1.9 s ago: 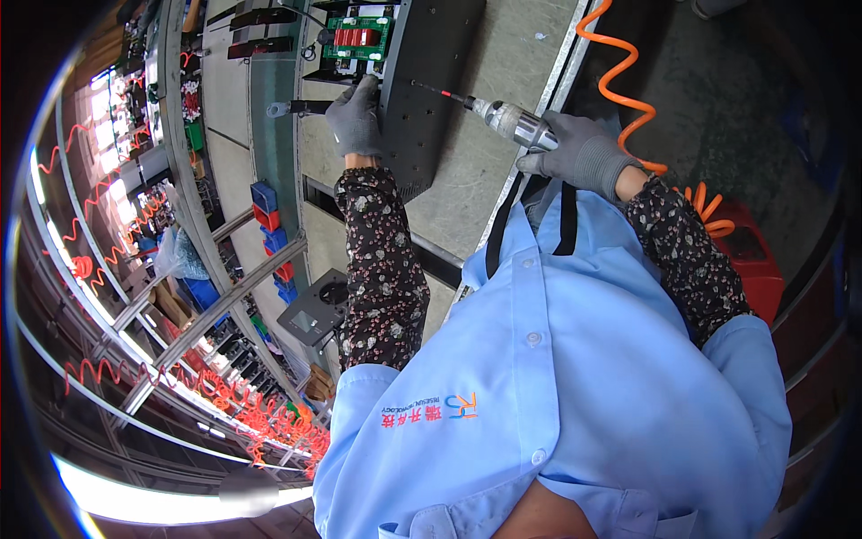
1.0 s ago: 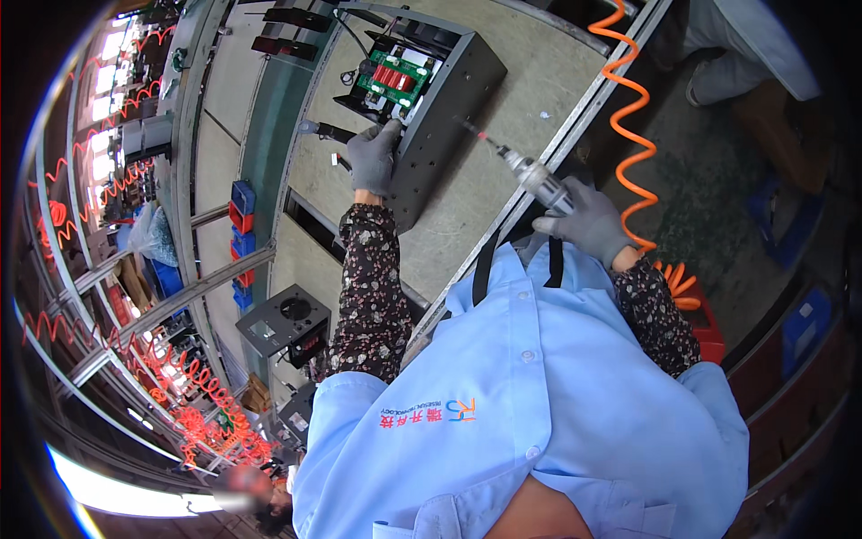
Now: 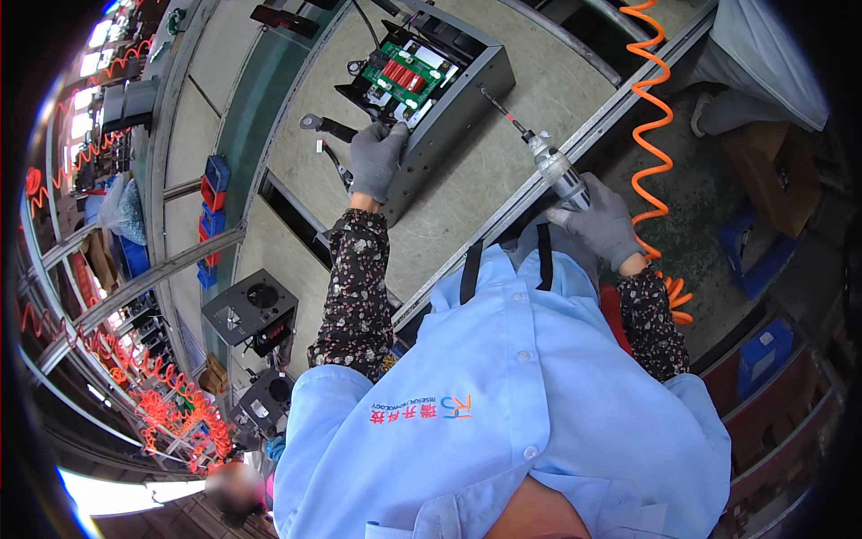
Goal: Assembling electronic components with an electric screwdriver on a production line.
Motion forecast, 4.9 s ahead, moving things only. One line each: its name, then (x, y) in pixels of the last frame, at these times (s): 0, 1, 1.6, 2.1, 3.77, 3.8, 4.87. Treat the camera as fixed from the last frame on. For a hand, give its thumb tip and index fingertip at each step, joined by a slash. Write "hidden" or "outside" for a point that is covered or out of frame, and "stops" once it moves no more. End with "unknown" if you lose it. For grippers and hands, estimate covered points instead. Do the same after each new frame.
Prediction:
silver pneumatic screwdriver: (556, 170) (565, 167) (564, 165) (561, 164) (577, 188) (577, 190) (489, 106)
dark metal chassis with circuit board and copper coil: (415, 115) (414, 119) (413, 121) (410, 119) (399, 137) (399, 137) (394, 145)
left hand: (402, 123)/(397, 142) (408, 124)/(401, 144) (410, 123)/(404, 143) (412, 122)/(407, 142) (435, 160)/(425, 156) (447, 174)/(435, 164) (401, 191)/(415, 181)
right hand: (553, 212)/(575, 191) (571, 203)/(569, 204) (561, 201)/(575, 188) (557, 202)/(576, 183) (589, 222)/(603, 201) (596, 227)/(609, 206) (618, 109)/(590, 84)

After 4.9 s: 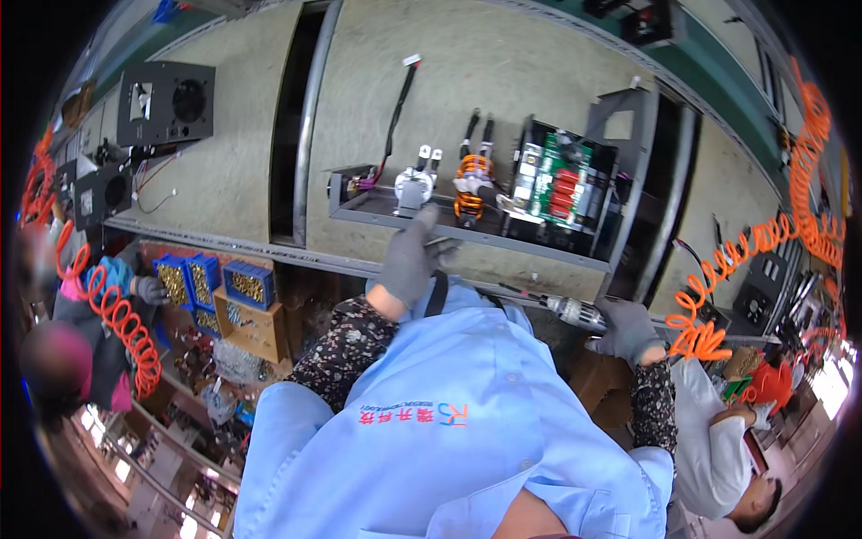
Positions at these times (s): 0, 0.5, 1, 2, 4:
silver pneumatic screwdriver: (576, 314) (628, 361) (707, 148) (559, 53) (559, 53)
dark metal chassis with circuit board and copper coil: (492, 202) (498, 199) (494, 244) (518, 206) (529, 201)
left hand: (436, 214)/(450, 215) (439, 196)/(448, 197) (422, 273)/(430, 271) (449, 248)/(455, 248) (403, 192)/(392, 174)
right hand: (592, 342)/(599, 312) (628, 363)/(638, 320) (676, 156)/(686, 130) (729, 250)/(728, 245) unknown

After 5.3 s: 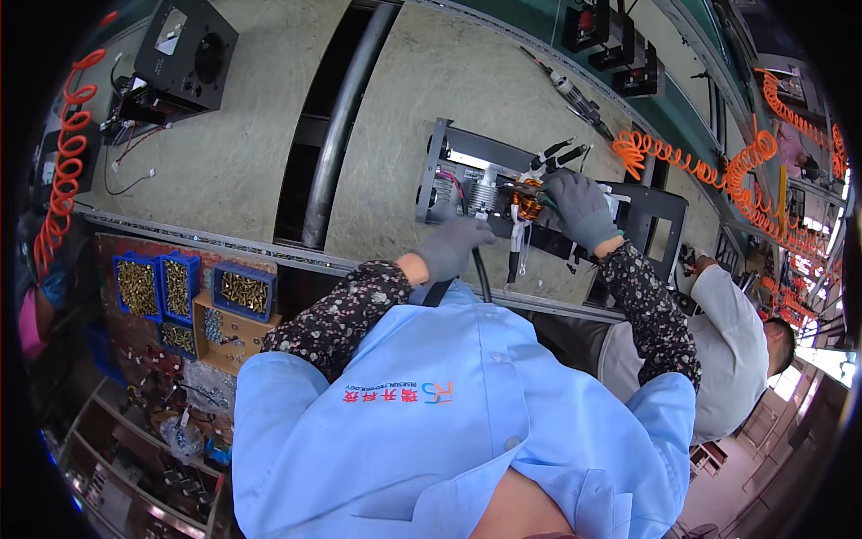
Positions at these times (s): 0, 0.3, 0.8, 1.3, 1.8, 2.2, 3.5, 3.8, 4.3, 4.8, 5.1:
dark metal chassis with circuit board and copper coil: (550, 205) (525, 179) (501, 120) (565, 160) (536, 262) (517, 278) (396, 355) (396, 355) (570, 233) (557, 219) (551, 221)
small dark pliers: (536, 191) (530, 200) (531, 221) (722, 77) hidden hidden hidden hidden hidden hidden hidden
left hand: (464, 253)/(487, 239) (442, 192)/(422, 158) (446, 202)/(428, 172) (464, 203)/(422, 172) (438, 172)/(423, 170) (460, 205)/(449, 201) (321, 290)/(304, 274) (362, 220)/(361, 215) (424, 209)/(419, 205) (464, 258)/(460, 199) (455, 258)/(453, 205)
right hand: (558, 214)/(549, 187) (552, 221)/(552, 201) (525, 248)/(536, 235) (710, 70)/(709, 59) outside (434, 70)/(414, 52) (217, 368)/(205, 369) (415, 301)/(410, 289) (474, 288)/(467, 281) (477, 285)/(475, 278) (456, 288)/(456, 279)

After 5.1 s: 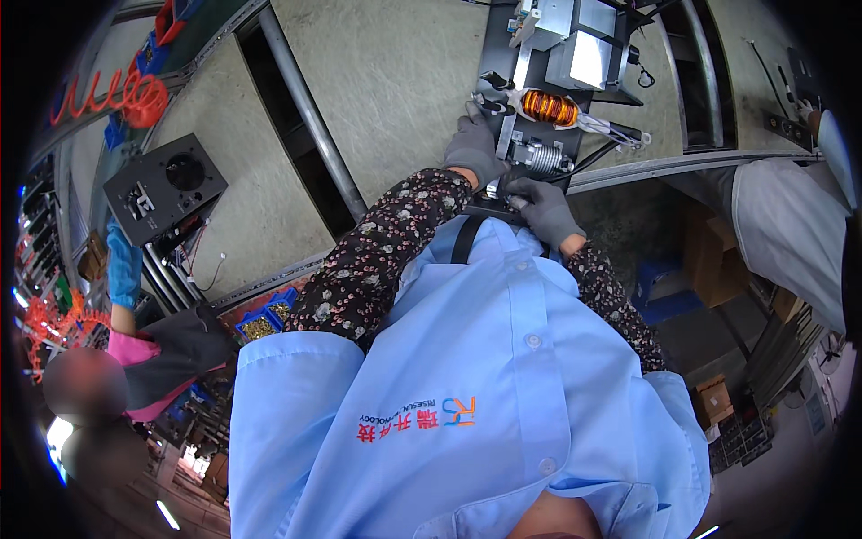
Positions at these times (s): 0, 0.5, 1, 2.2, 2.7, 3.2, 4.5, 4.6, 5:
dark metal chassis with circuit board and copper coil: (555, 89) (556, 90) (555, 92) (545, 95) (539, 96) (534, 98) (542, 96) stops
left hand: (502, 164)/(467, 112) (499, 162)/(470, 116) (507, 164)/(472, 110) (515, 154)/(475, 93) (517, 153)/(478, 92) (517, 147)/(482, 88) (516, 154)/(478, 93) (515, 155)/(477, 93) (510, 148)/(477, 90)
right hand: (512, 199)/(509, 189) (502, 192)/(501, 184) (493, 187)/(494, 183) (496, 181)/(507, 175) (496, 178)/(507, 169) (510, 174)/(515, 169) (507, 183)/(507, 175) stops

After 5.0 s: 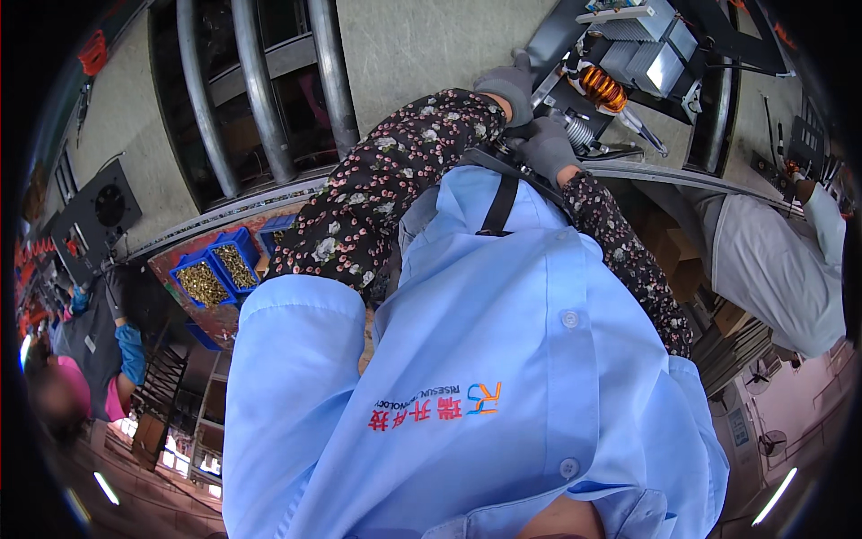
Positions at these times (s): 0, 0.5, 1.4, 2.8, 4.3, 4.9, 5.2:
dark metal chassis with circuit board and copper coil: (612, 75) (614, 71) (614, 72) (606, 63) (637, 39) (610, 27) (610, 27)
left hand: (527, 112)/(509, 50) (527, 114)/(511, 52) (527, 118)/(508, 48) (510, 157)/(508, 164) (572, 75)/(560, 66) (598, 123)/(598, 129) (580, 125)/(581, 131)
right hand: (511, 141)/(513, 136) (506, 139)/(513, 136) (508, 136)/(518, 135) (500, 132)/(506, 128) (588, 136)/(601, 126) (615, 110)/(602, 88) (577, 102)/(559, 87)

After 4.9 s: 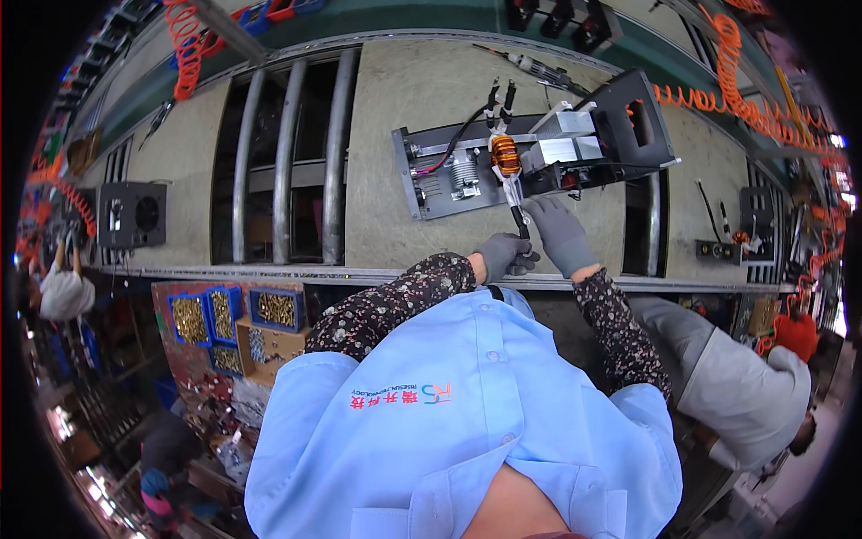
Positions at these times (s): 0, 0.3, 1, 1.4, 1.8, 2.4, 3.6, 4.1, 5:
left hand: (529, 240)/(532, 247) (512, 243)/(515, 249) (477, 123)/(467, 117) (430, 129)/(432, 125) (440, 140)/(435, 136) (457, 76)/(458, 79) (436, 116)/(394, 97) (391, 306)/(390, 302) (348, 439)/(350, 433)
right hand: (537, 223)/(525, 206) (512, 226)/(497, 214) (478, 180)/(489, 181) (491, 167)/(504, 186) unknown

